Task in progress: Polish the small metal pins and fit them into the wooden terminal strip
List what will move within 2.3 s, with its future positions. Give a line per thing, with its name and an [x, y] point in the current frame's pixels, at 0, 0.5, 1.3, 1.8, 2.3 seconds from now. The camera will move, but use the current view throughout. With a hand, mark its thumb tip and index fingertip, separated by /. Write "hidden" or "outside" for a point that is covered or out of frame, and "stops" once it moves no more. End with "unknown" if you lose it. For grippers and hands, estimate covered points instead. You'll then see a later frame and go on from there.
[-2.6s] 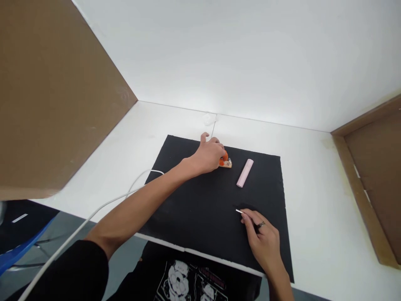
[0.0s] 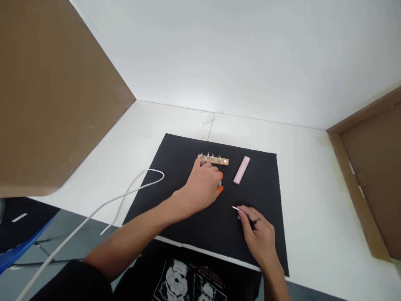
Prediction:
small metal pin with clear tip: [220, 183] [214, 187] [216, 187] [216, 188] [220, 146]
slim silver-tipped tool with black handle: [246, 215] [247, 215] [247, 214] [250, 213] [255, 154]
left hand: [220, 184]/[219, 184] [210, 194]/[210, 186] [214, 188]/[216, 188] [213, 189]/[215, 190] [220, 148]/[219, 150]
right hand: [235, 215]/[237, 208] [235, 214]/[238, 207] [236, 214]/[238, 207] [238, 209]/[240, 205] [243, 152]/[241, 151]

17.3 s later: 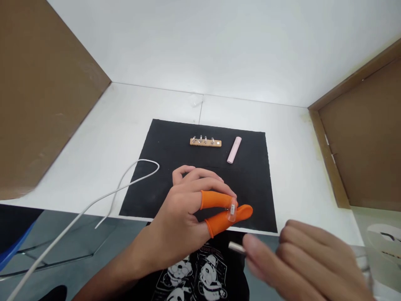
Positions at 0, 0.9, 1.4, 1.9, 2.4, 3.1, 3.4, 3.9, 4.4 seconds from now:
small metal pin with clear tip: [232, 210] [233, 208] [236, 207] [246, 213] [248, 210] [245, 208] stops
slim silver-tipped tool with black handle: hidden [260, 258] [283, 215] [308, 204] [311, 194] [289, 227] [273, 242] [269, 249] [263, 256]
left hand: [238, 208]/[233, 213] [237, 206]/[236, 210] [242, 206]/[237, 210] [247, 204]/[244, 214] [248, 200]/[248, 212] [245, 199]/[245, 210] stops

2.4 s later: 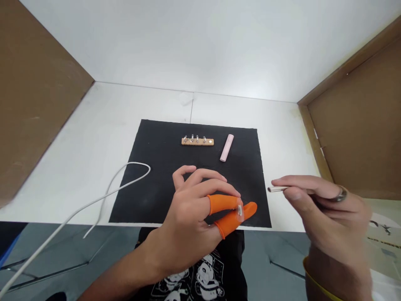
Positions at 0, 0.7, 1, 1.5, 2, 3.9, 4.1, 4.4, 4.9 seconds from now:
slim silver-tipped tool with black handle: [301, 191] [280, 226] [264, 242] [260, 250] [255, 257] hidden [301, 196] [283, 212] [299, 197]
right hand: [279, 186]/[273, 186] [271, 220]/[261, 223] [260, 231]/[251, 234] [262, 227]/[251, 229] [263, 231]/[250, 235] unknown

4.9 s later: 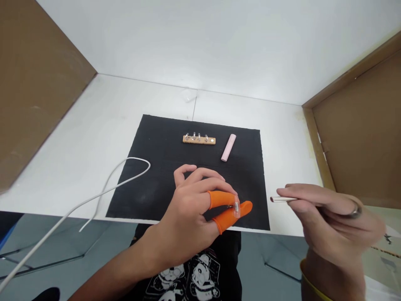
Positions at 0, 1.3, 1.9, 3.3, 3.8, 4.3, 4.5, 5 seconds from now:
slim silver-tipped tool with black handle: [304, 201] [307, 200] [263, 231] [254, 254] [263, 240] [271, 222] [284, 208] [286, 227]
left hand: [239, 200]/[235, 209] [239, 200]/[235, 209] [238, 200]/[234, 208] [234, 198]/[233, 207] [231, 199]/[233, 209] [233, 198]/[235, 209] [236, 204]/[237, 212] [239, 211]/[237, 216]
right hand: [278, 202]/[280, 199] [279, 201]/[288, 194] [257, 219]/[250, 218] [262, 232]/[250, 234] [261, 223]/[251, 225] [265, 217]/[258, 221] [269, 205]/[264, 204] [271, 219]/[266, 215]

